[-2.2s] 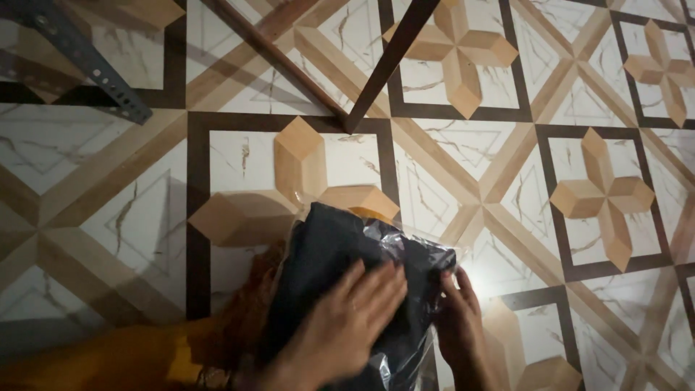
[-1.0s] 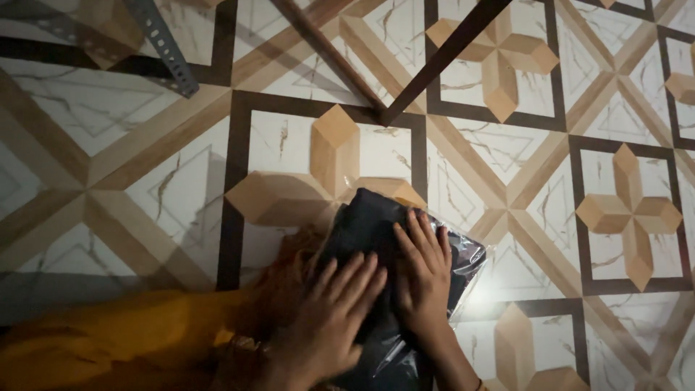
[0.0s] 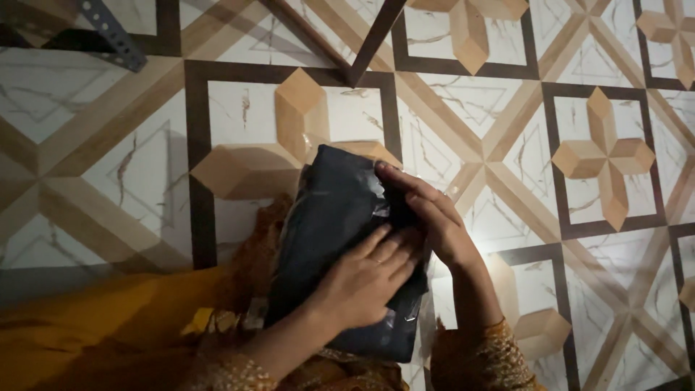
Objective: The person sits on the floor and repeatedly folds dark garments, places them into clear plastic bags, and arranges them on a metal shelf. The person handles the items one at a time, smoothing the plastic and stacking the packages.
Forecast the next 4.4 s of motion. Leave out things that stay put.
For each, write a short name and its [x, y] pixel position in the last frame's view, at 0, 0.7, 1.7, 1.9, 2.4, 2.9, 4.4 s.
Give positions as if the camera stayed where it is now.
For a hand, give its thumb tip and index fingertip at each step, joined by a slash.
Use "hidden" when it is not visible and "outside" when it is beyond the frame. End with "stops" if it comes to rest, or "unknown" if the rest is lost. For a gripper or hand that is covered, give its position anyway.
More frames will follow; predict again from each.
black garment in clear plastic bag: [350, 252] [353, 255] [358, 254] [363, 254] [357, 257] [360, 271] [356, 257]
small dark wiping cloth: [380, 261] [371, 317] [316, 209] [304, 230] [290, 246] [280, 246] [311, 212]
left hand: [393, 286]/[412, 253] [384, 350]/[413, 323] [339, 251]/[344, 178] [317, 262]/[304, 196] [302, 247]/[299, 237] [329, 273]/[301, 220] [331, 262]/[335, 187]
right hand: [414, 198]/[387, 171] [396, 204]/[392, 165] [379, 211]/[383, 178] [381, 214]/[383, 182] [380, 210]/[398, 158] [398, 241]/[413, 168] [445, 233]/[413, 220]

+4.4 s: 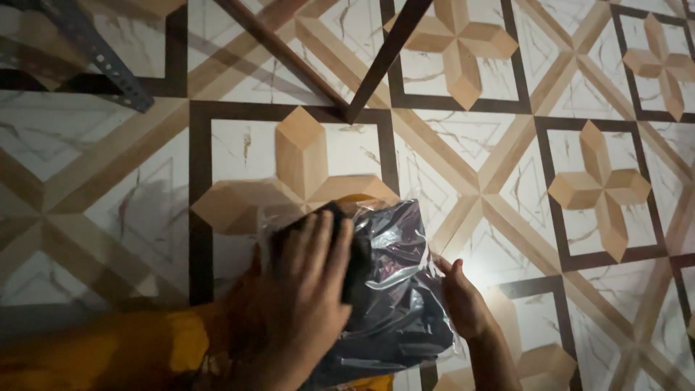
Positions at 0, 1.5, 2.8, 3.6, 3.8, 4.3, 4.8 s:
black garment in clear plastic bag: [367, 293] [365, 303] [338, 260] [125, 353] outside outside hidden
small dark wiping cloth: [320, 252] [272, 269] [162, 250] hidden hidden hidden hidden
left hand: [342, 299]/[342, 228] [299, 319]/[301, 259] [214, 243]/[218, 234] outside outside unknown
right hand: [454, 266]/[423, 253] [422, 296]/[411, 264] [405, 259]/[407, 219] [146, 316]/[107, 236] [27, 225]/[53, 176] outside/[2, 259] unknown

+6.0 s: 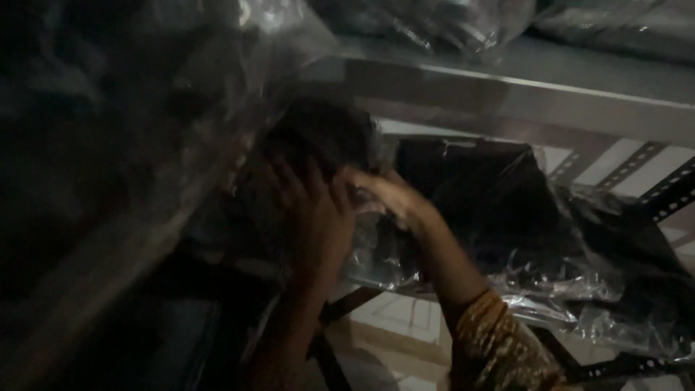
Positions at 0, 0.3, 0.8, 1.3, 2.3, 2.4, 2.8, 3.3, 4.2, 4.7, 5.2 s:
black garment in clear plastic bag: [324, 179] [328, 176] [305, 189] [331, 143] stops
left hand: [343, 175]/[309, 151] [342, 185]/[314, 157] [392, 237]/[370, 183] [287, 353]/[258, 303] [217, 348]/[206, 326] [225, 342]/[215, 322] [242, 356]/[238, 351] [178, 363]/[99, 357] [323, 340]/[288, 262] [311, 338]/[298, 318] [530, 270]/[504, 267]
right hand: [347, 170]/[345, 170] [351, 183]/[392, 152] [402, 253]/[397, 181] [357, 356]/[339, 295] [245, 360]/[225, 331] outside/[163, 383] [121, 361]/[97, 347] [267, 283]/[248, 259] [489, 241]/[489, 219] [573, 284]/[580, 268] [616, 177]/[646, 131]

